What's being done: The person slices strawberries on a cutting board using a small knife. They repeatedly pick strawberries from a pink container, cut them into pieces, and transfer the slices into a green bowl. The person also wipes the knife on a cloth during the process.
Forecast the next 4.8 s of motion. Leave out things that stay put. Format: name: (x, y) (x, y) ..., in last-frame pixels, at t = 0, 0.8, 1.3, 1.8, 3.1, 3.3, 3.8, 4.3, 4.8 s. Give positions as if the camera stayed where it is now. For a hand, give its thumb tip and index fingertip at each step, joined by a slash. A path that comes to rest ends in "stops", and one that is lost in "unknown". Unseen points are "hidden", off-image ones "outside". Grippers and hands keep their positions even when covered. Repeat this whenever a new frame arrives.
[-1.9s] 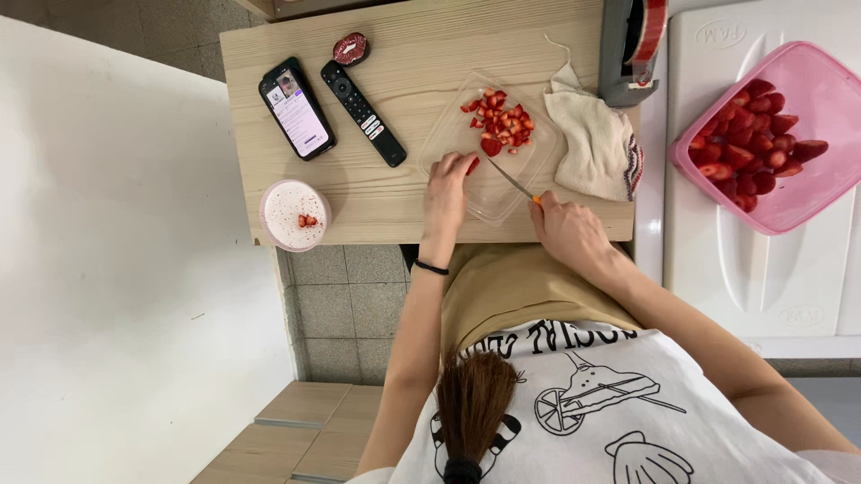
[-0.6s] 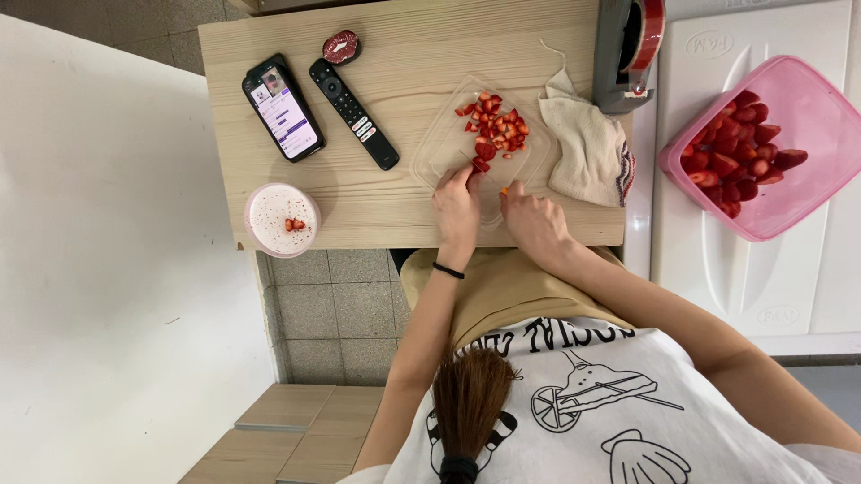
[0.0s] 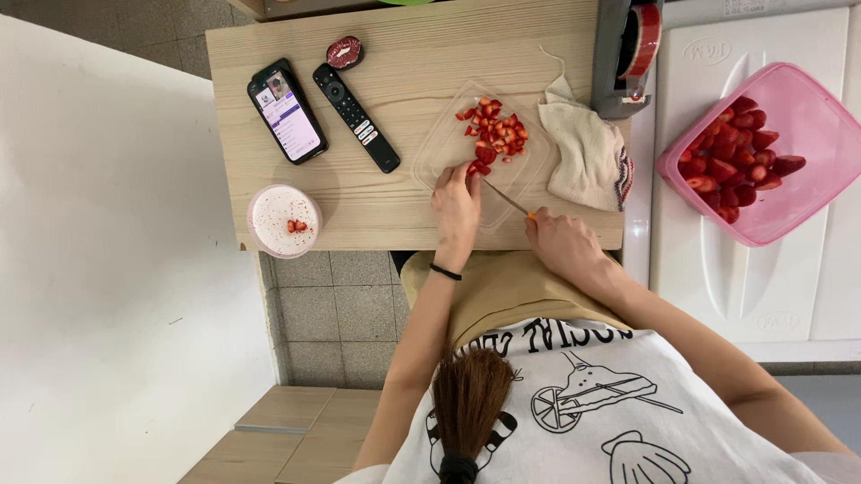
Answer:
small knife with orange handle: (514, 204) (528, 125) (598, 103) (667, 150) outside outside outside outside outside
clear plastic lid used as cutting board: (480, 155) (471, 160) (393, 81) outside outside outside outside outside outside
pile of diced strawberries: (494, 133) (494, 133) (407, 50) outside outside outside outside outside outside
left hand: (478, 175)/(470, 163) (448, 194)/(407, 187) (351, 125)/(343, 120) outside outside outside outside outside (346, 47)/outside
right hand: (529, 220)/(544, 227) (537, 146)/(541, 142) (594, 130)/(580, 133) (661, 169)/(648, 172) (401, 11)/outside (382, 15)/outside (390, 7)/outside outside outside

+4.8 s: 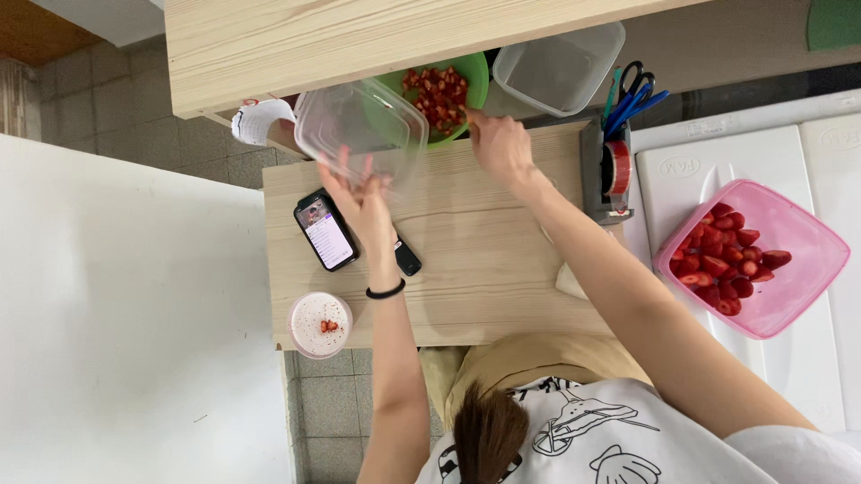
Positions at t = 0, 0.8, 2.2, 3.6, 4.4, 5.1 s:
small knife with orange handle: (461, 108) (840, 296) (810, 316) (515, 271) (510, 274) (527, 285)
clear plastic lid used as cutting board: (361, 132) (489, 246) stops
pink container of strawberries: (751, 258) (751, 258) (728, 265) (793, 259) stops
strawberry: hidden hidden (733, 268) (495, 261) stops
left hand: (376, 182)/(319, 155) (458, 272)/(436, 245) (725, 280)/(745, 256) (492, 258)/(490, 260) (500, 268)/(489, 257) (503, 267)/(490, 255)
right hand: (472, 126)/(463, 111) (799, 292)/(831, 301) (792, 313)/(785, 321) (528, 290)/(537, 289) (525, 292)/(534, 294) (541, 300)/(551, 306)

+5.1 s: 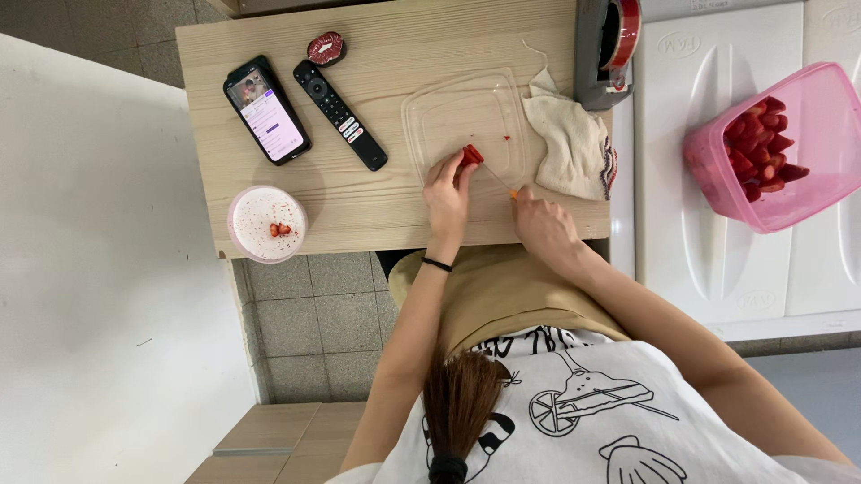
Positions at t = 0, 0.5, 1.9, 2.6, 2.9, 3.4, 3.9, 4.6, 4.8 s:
small knife with orange handle: (502, 184) (485, 180) (482, 179) (502, 186) (496, 184) stops
right hand: (516, 201)/(525, 208) (496, 196)/(507, 203) (491, 196)/(502, 200) (516, 211)/(529, 217) (510, 202)/(517, 211) (503, 198)/(510, 208) stops

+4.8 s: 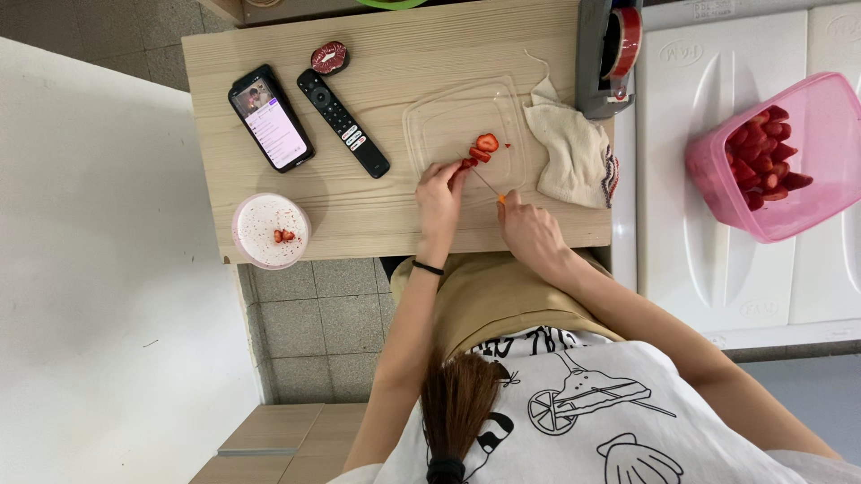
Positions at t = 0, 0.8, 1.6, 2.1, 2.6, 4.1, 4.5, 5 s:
small knife with orange handle: (491, 188) (517, 186) (519, 185) (502, 186) (496, 187) (507, 184) (507, 183) (515, 196)
left hand: (464, 169)/(463, 163) (473, 170)/(465, 153) (482, 181)/(475, 167) (482, 178)/(470, 162) (482, 176)/(471, 161) (492, 175)/(482, 154) stops
right hand: (505, 205)/(512, 213) (528, 207)/(533, 218) (532, 206)/(538, 214) (511, 201)/(522, 209) (507, 202)/(517, 211) (518, 199)/(524, 209) (519, 200)/(523, 208) (529, 215)/(539, 225)

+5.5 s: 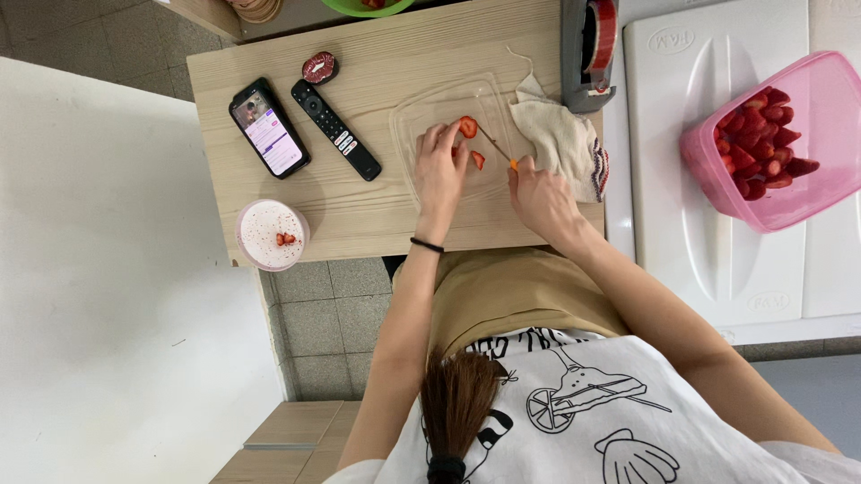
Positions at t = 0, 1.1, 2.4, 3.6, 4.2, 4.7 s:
small knife with orange handle: (502, 152) (511, 149) (499, 153) (573, 126) (605, 135) (505, 86)
clear plastic lid used as cutting board: (452, 137) (452, 137) (452, 137) outside outside outside
strawberry: (471, 142) (474, 133) (478, 129) outside outside outside
left hand: (462, 148)/(461, 130) (472, 141)/(475, 128) (473, 138)/(470, 129) (311, 42)/(297, 36) outside outside
right hand: (511, 174)/(524, 181) (521, 170)/(532, 179) (511, 176)/(521, 166) (573, 152)/(567, 153) (604, 164)/(602, 167) (515, 117)/(515, 110)

